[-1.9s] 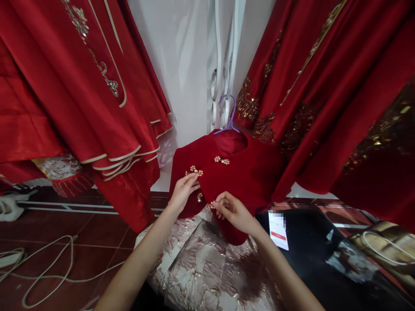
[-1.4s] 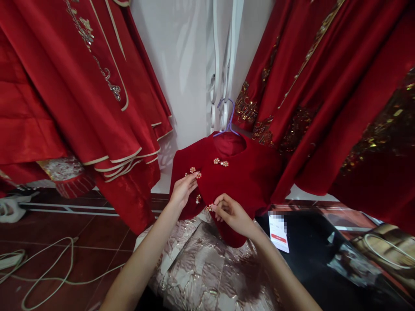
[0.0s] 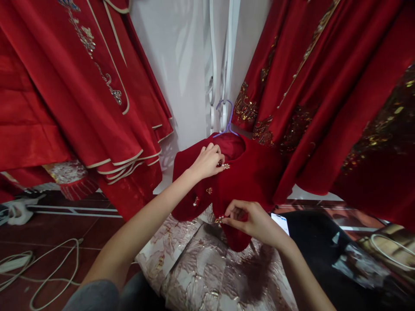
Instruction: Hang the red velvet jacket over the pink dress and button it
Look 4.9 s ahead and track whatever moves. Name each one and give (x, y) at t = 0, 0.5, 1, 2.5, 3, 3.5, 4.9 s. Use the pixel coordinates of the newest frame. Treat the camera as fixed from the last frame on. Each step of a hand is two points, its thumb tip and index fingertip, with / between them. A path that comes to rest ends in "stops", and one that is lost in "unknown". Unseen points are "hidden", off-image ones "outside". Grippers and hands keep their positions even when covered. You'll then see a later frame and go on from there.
red velvet jacket: (228, 182) (227, 181) (225, 184) (162, 208) (161, 216) stops
pink brocade dress: (211, 266) (211, 266) (211, 266) (218, 243) (218, 246) (218, 245) (218, 254)
left hand: (226, 166)/(222, 164) (226, 165)/(227, 165) (210, 165)/(218, 151) (166, 206)/(167, 198) (181, 154)/(183, 151) (169, 158)/(169, 161) (235, 189)/(233, 195)
right hand: (224, 221)/(226, 221) (226, 219)/(228, 220) (227, 178)/(228, 165) (261, 155)/(265, 158) (266, 164)/(271, 152) (285, 165)/(288, 166) (314, 176)/(317, 178)

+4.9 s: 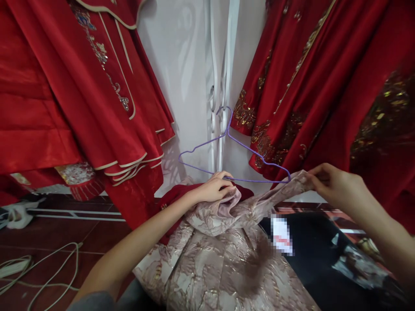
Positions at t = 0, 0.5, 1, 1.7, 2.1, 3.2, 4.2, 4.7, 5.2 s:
red velvet jacket: (178, 197) (178, 197) (178, 197) (178, 197) (178, 197) (220, 160) stops
left hand: (235, 189)/(233, 195) (221, 167)/(222, 172) (169, 168)/(171, 169) (174, 165)/(175, 166) (193, 151)/(195, 150) (214, 138)/(216, 140) (183, 150)/(181, 148) (172, 168)/(175, 159) (187, 159)/(188, 157)
right hand: (309, 176)/(312, 178) (261, 153)/(259, 153) (258, 153)/(258, 156) (260, 152)/(259, 154) (258, 153)/(258, 157) (244, 152)/(242, 156) (290, 152)/(276, 149) (289, 180)/(280, 171) (253, 182)/(249, 180)

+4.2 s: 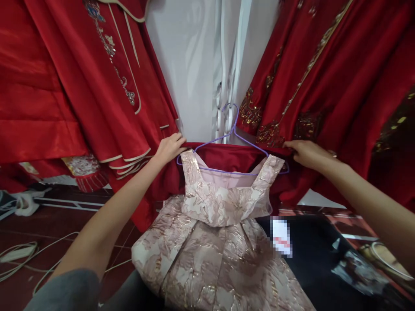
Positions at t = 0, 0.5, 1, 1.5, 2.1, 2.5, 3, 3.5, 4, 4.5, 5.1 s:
red velvet jacket: (227, 160) (227, 160) (224, 159) (224, 171) (225, 174) (225, 178) stops
left hand: (187, 147)/(185, 145) (176, 163)/(179, 155) (191, 156)/(192, 153) (214, 173)/(216, 168) (220, 171)/(215, 167) (221, 173)/(224, 171) (225, 174)/(227, 172) (227, 177)/(228, 178) (218, 199)/(223, 184) (213, 210)/(223, 204) (198, 191)/(201, 180)
right hand: (295, 153)/(282, 149) (294, 182)/(284, 172) (256, 181)/(252, 179) (231, 183)/(236, 171) (228, 175)/(230, 168) (228, 172)/(229, 169) (228, 172)/(232, 169) (231, 177)/(232, 170) (226, 196)/(235, 183) (223, 199)/(228, 192) (219, 201)/(224, 195)

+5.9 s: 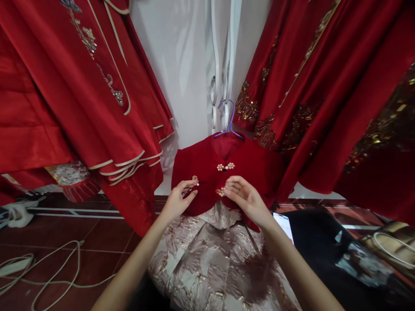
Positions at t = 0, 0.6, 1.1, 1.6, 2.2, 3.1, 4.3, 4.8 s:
left hand: (197, 191)/(198, 183) (196, 191)/(200, 184) (199, 186)/(199, 181) (197, 184)/(199, 182) (187, 191)/(192, 184) (189, 206)/(190, 203) (195, 201)/(194, 197) (194, 201)/(195, 199)
right hand: (226, 192)/(227, 184) (205, 183)/(202, 181) (206, 184)/(202, 181) (205, 182)/(201, 179) (215, 188)/(210, 186) (223, 207)/(227, 205) (201, 198)/(199, 198) (199, 196)/(198, 198)

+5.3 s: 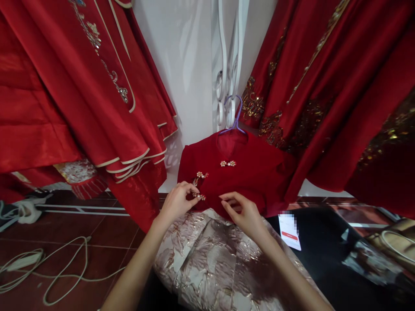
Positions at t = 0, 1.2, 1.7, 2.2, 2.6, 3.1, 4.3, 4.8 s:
red velvet jacket: (230, 176) (230, 177) (231, 178) (235, 176) (234, 177) (234, 178) (238, 179) (240, 182)
left hand: (199, 196)/(199, 193) (201, 198)/(199, 198) (217, 207)/(215, 207) (204, 172)/(208, 175) (204, 177)/(204, 177) (210, 180)/(209, 182) (233, 169)/(236, 169) (224, 164)/(227, 153)
right hand: (224, 204)/(221, 199) (207, 224)/(202, 206) (217, 215)/(218, 202) (221, 213)/(221, 205) (220, 215)/(220, 206) (222, 218)/(225, 212) (223, 218)/(234, 221) (225, 192)/(226, 177)

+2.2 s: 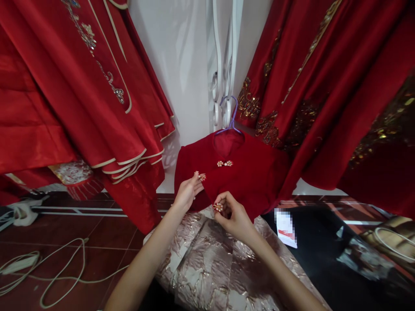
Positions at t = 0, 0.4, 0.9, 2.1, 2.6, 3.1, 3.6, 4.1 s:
red velvet jacket: (228, 176) (228, 177) (228, 177) (230, 179) (231, 181) (235, 161) (225, 158) (176, 194)
pink brocade dress: (216, 261) (216, 261) (216, 261) (216, 261) (216, 261) (216, 261) (216, 261) (226, 244)
left hand: (200, 172)/(205, 175) (201, 177)/(201, 177) (207, 180)/(205, 182) (229, 169)/(232, 169) (220, 165)/(223, 153) (184, 155)/(187, 145) (180, 155)/(180, 158) (175, 143)/(180, 143)
right hand: (217, 213)/(217, 205) (216, 214)/(216, 206) (218, 217)/(220, 212) (218, 217)/(229, 220) (221, 192)/(222, 177) (239, 168)/(259, 155) (252, 157)/(264, 156) (262, 164)/(270, 160)

